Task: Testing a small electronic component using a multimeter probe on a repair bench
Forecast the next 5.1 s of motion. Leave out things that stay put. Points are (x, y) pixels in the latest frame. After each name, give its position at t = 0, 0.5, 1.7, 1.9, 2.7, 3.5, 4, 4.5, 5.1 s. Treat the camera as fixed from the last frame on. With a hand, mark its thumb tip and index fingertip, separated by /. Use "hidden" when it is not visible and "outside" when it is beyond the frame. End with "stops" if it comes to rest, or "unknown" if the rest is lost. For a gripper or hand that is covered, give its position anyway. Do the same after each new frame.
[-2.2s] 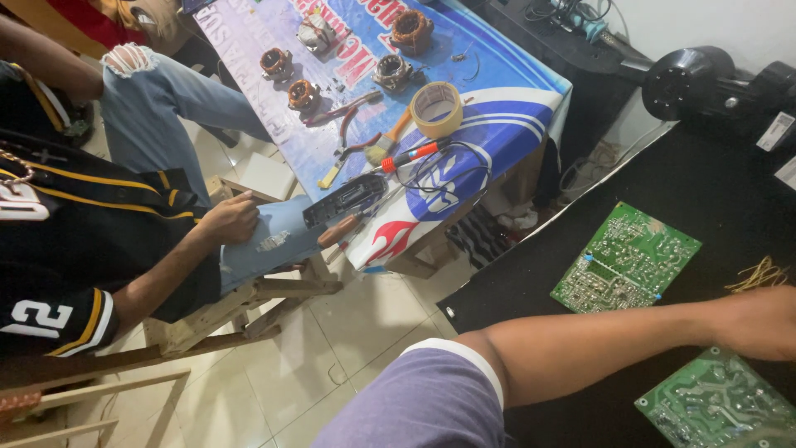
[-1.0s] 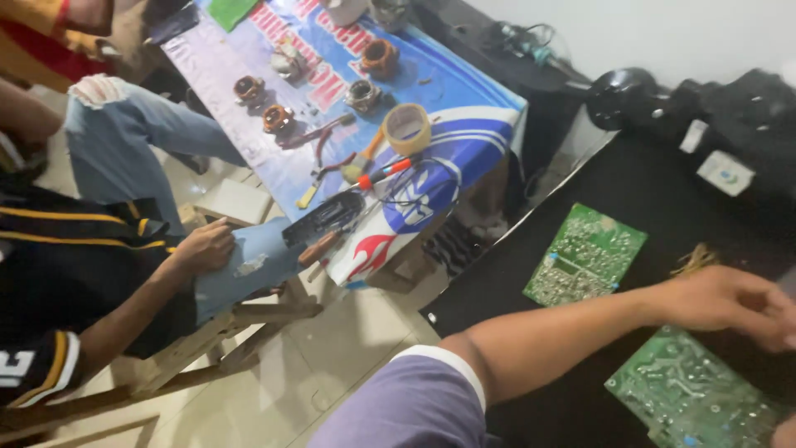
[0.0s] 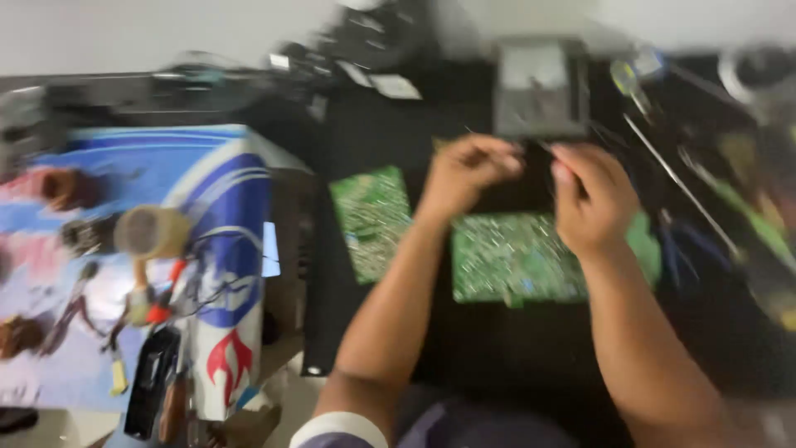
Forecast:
small black and red electronic component with wire leads: (519, 151) (538, 129) (529, 146) (528, 146) (542, 157) (544, 158) (545, 162) (539, 148) (537, 147)
red multimeter probe with metal tip: (550, 149) (567, 131) (561, 139) (558, 140) (582, 166) (582, 166) (590, 166) (592, 158) (566, 145)
left hand: (519, 166)/(514, 148) (531, 157)/(515, 135) (536, 162)/(523, 132) (534, 160)/(521, 129) (541, 179)/(539, 150) (545, 176)/(542, 148) (542, 176)/(540, 152) (538, 165)/(534, 142) (535, 161)/(531, 144)
right hand: (564, 161)/(559, 147) (568, 157)/(566, 144) (573, 148)/(566, 136) (574, 147)/(567, 134) (561, 158)/(561, 143) (559, 156)/(560, 150) (562, 152)/(566, 146) (578, 152)/(583, 138) (574, 149)/(569, 140)

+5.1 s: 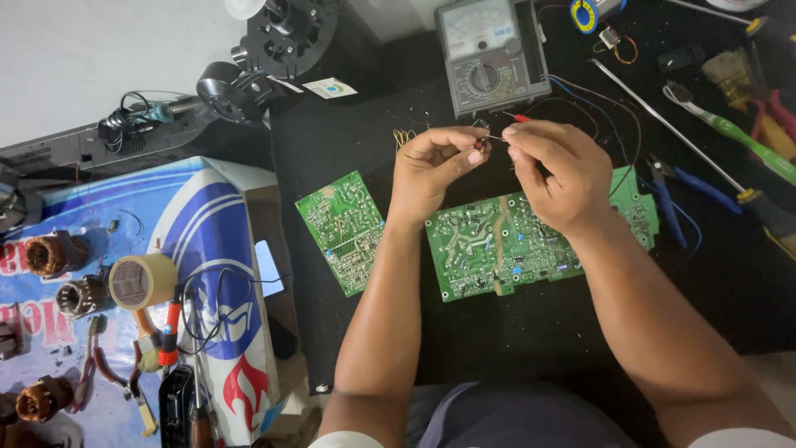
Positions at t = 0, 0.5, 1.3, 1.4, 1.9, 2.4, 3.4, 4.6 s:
red multimeter probe with metal tip: (502, 139) (515, 125) (509, 130) (503, 140) stops
left hand: (482, 158)/(472, 141) (481, 154)/(468, 137) (480, 154)/(457, 124) stops
right hand: (512, 141)/(504, 133) (526, 134)/(516, 123) (525, 137)/(515, 130) (519, 140)/(509, 133) stops

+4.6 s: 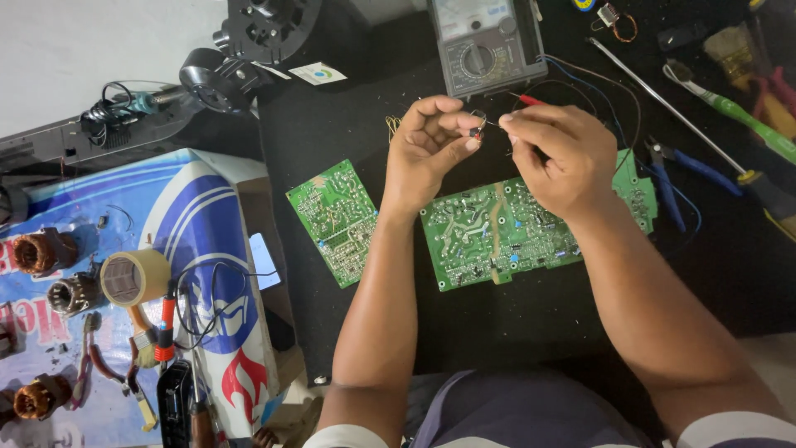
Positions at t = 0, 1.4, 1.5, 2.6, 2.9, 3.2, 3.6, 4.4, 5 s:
left hand: (476, 143)/(455, 103) (479, 146)/(460, 103) (479, 146)/(459, 102) (481, 145)/(464, 105) (480, 145)/(465, 107) (477, 142)/(464, 106) (476, 141)/(470, 116) stops

